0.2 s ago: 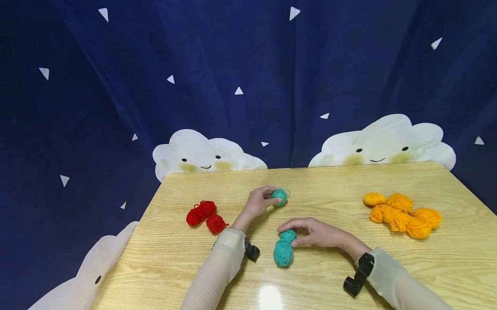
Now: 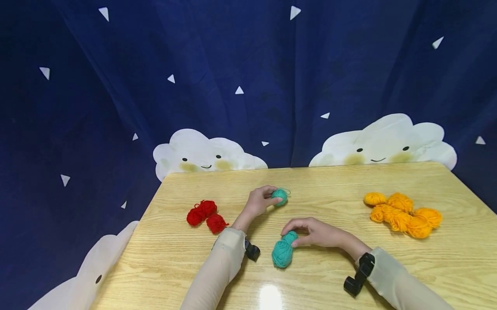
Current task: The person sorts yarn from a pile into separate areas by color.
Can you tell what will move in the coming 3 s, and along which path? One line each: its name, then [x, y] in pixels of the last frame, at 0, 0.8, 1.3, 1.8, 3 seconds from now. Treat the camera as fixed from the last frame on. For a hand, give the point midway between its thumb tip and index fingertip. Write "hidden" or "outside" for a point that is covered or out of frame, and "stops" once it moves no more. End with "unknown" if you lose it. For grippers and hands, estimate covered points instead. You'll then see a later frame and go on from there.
two-lobed teal yarn bundle: [284, 249] [293, 239] [295, 224] [298, 216] [295, 208]
right hand: [288, 239] [299, 230] [302, 216] [304, 208] [302, 201]

